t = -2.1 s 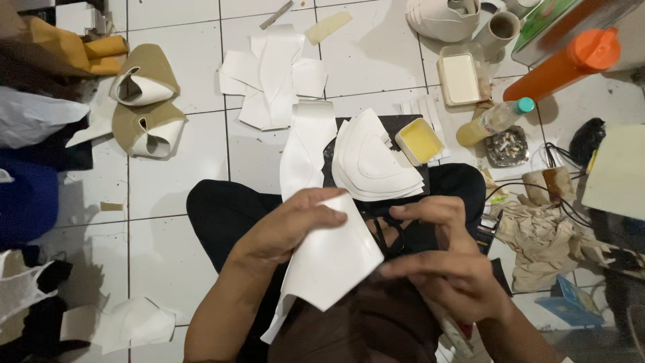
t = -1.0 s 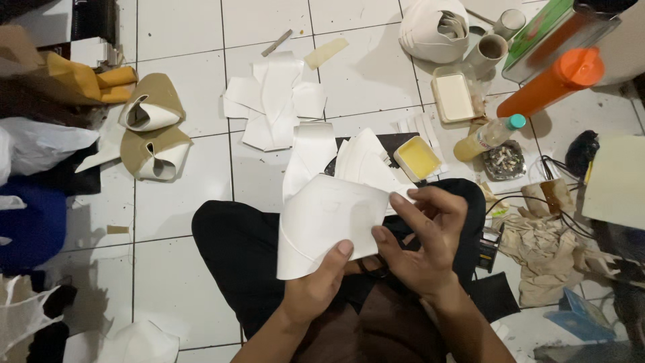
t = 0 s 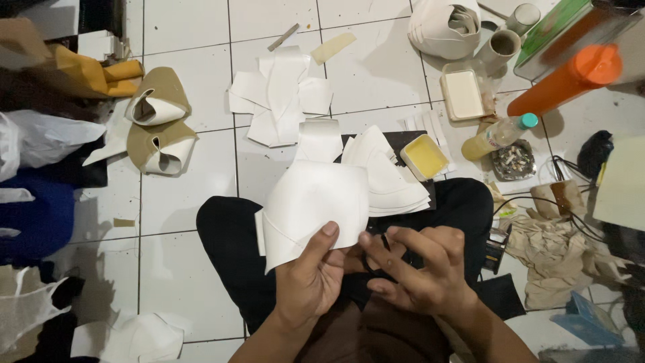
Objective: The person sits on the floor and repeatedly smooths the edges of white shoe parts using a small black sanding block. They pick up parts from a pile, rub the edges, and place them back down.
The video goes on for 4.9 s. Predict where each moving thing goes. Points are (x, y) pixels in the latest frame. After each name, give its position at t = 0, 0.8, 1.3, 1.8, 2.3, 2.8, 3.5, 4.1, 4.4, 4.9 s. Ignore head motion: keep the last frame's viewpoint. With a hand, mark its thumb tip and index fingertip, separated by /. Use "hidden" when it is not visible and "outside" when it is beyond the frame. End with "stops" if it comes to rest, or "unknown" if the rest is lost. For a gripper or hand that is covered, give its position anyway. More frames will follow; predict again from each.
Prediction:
white curved shoe side panel: (312, 210) (263, 49) (285, 78) stops
white curved shoe side panel: (319, 143) (319, 143) (319, 143) (319, 143) (329, 170) (353, 265) (386, 276) (393, 275) (395, 274) (352, 222)
left hand: (332, 233)/(308, 192) (293, 57)/(295, 63) (335, 156)/(308, 136) (319, 148)/(302, 135) (318, 140)/(309, 140) (373, 249)/(375, 248) (380, 264)/(375, 266) (379, 255)/(375, 263) (375, 246)/(369, 250) (299, 161)/(318, 165)
right hand: (372, 293)/(367, 248) (453, 233)/(441, 217) (410, 171)/(422, 158) (424, 188)/(431, 183) (426, 190)/(438, 192) (395, 245)/(380, 237) (417, 243)/(392, 241) (421, 253)/(398, 266) (430, 272)/(402, 277) (455, 248)/(475, 198)

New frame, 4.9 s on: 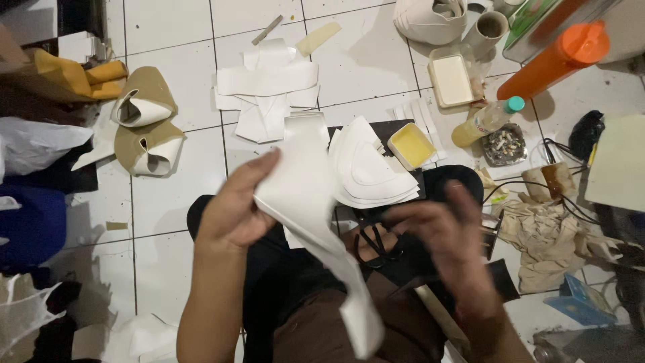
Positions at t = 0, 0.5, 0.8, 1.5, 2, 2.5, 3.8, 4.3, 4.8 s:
white curved shoe side panel: (314, 222) (320, 201) (318, 215) (304, 209) (267, 181) (204, 27) (269, 80) stops
white curved shoe side panel: (306, 125) (306, 125) (306, 125) (306, 125) (306, 125) (306, 125) (306, 125) (302, 162) (322, 228)
left hand: (277, 159)/(299, 162) (353, 249)/(346, 202) (345, 236)/(337, 191) (325, 229)/(312, 183) (283, 193)/(265, 183) (216, 46)/(209, 49) (308, 143)/(288, 131) (302, 140)/(298, 138) (346, 209)/(352, 203)
right hand: (435, 241)/(454, 189) (360, 230)/(419, 159) (368, 222)/(398, 196) (358, 256)/(356, 221) (361, 292)/(355, 250) (427, 223)/(418, 211) (405, 165)/(411, 158) (417, 183)/(426, 175) (397, 222)/(393, 206)

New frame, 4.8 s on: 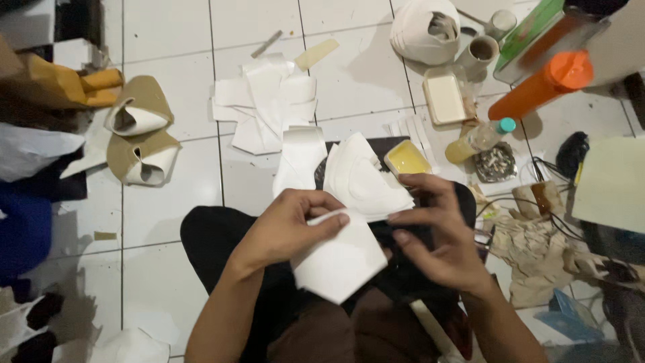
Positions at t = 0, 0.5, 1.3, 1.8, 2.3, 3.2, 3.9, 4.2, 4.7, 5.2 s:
white curved shoe side panel: (338, 257) (340, 307) (344, 284) (338, 237) (306, 236) (298, 242) (241, 171) (217, 72) (265, 94) (265, 94)
left hand: (346, 226)/(352, 219) (346, 262)/(347, 263) (347, 235)/(335, 250) (229, 160)/(243, 150) (342, 269)/(341, 232) (327, 264)/(307, 206) (254, 187)/(255, 173) (209, 87)/(218, 89) (318, 92)/(325, 103) (317, 158)/(284, 141)
right hand: (397, 240)/(393, 224) (369, 263)/(364, 249) (386, 278)/(380, 288) (383, 313)/(473, 205) (355, 253)/(429, 189) (367, 277)/(364, 230) (380, 298)/(377, 254) (417, 255)/(411, 233) (421, 221)/(420, 208) (394, 179)/(401, 173)

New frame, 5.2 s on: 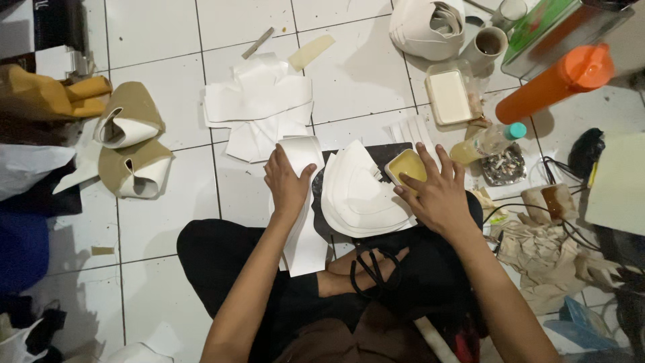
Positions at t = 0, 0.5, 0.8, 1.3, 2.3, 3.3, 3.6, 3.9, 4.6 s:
white curved shoe side panel: (307, 212) (302, 208) (309, 248) (314, 355) (309, 334) (292, 245) (252, 253) (233, 260) (272, 277)
left hand: (314, 170)/(279, 153) (290, 161)/(281, 163) (313, 220)/(311, 212) (344, 316)/(351, 304) (327, 292)/(338, 253) (313, 263)/(297, 224) (282, 271)/(231, 214) (271, 273)/(207, 223) (315, 293)/(246, 247)
right hand: (395, 194)/(403, 185) (415, 217)/(423, 201) (416, 237)/(423, 231) (374, 303)/(354, 300) (405, 339)/(367, 342) (376, 245)/(405, 194) (399, 195)/(404, 181) (412, 204)/(417, 190) (427, 264)/(425, 233)

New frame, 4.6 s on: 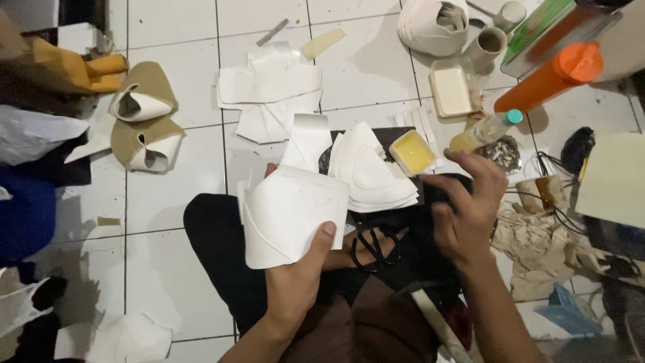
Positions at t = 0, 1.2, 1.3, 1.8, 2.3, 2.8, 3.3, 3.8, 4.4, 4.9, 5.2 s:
white curved shoe side panel: (290, 215) (300, 212) (297, 209) (217, 62) (283, 86) stops
white curved shoe side panel: (306, 144) (306, 144) (306, 144) (306, 144) (306, 144) (306, 144) (335, 187) (334, 258) (330, 256) (328, 239) (327, 233)
left hand: (330, 229)/(269, 185) (328, 225)/(306, 191) (319, 220)/(295, 192) (234, 70)/(239, 73) (301, 110)/(302, 103) (316, 152)/(287, 137) (333, 175)/(334, 176) (357, 242)/(362, 242) (357, 233)/(359, 240) (344, 211)/(347, 218) (335, 206)/(354, 201)
right hand: (432, 211)/(430, 190) (366, 277)/(347, 249) (368, 286)/(347, 259) (433, 246)/(422, 231) (432, 233)/(424, 220) (427, 238)/(419, 224) (426, 243)/(413, 222) (385, 242)/(365, 232) (393, 241)/(367, 233) (403, 250)/(369, 247) (401, 250)/(370, 250)

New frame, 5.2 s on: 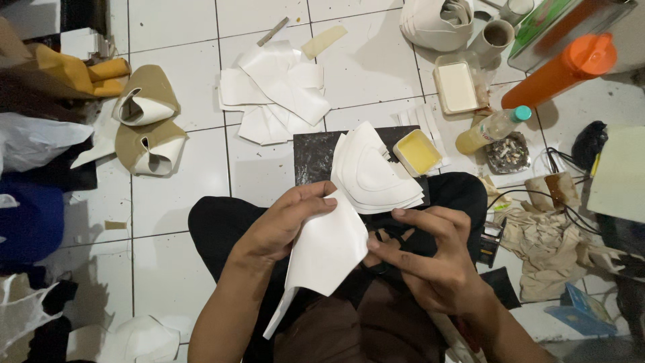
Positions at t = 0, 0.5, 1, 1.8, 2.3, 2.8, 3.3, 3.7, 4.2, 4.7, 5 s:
white curved shoe side panel: (324, 247) (317, 223) (309, 218) (307, 223) (310, 233) (306, 224) (308, 217) (239, 142) (275, 85) stops
left hand: (338, 208)/(356, 202) (274, 181)/(286, 182) (349, 245)/(348, 224) (335, 237)/(291, 190) (341, 249)/(296, 199) (335, 241)/(292, 197) (332, 239)/(297, 201) (259, 155)/(251, 154) (325, 55)/(335, 63) (362, 173)/(330, 164) (366, 177)/(333, 165)
right hand: (406, 253)/(374, 253) (354, 299)/(398, 214) (375, 215)/(407, 165) (422, 180)/(428, 181) (382, 235)/(366, 213) (373, 256)/(354, 240) (370, 263)/(354, 247) (415, 247)/(403, 232) (443, 204)/(451, 182) (432, 190)/(459, 173) (411, 183)/(461, 145)

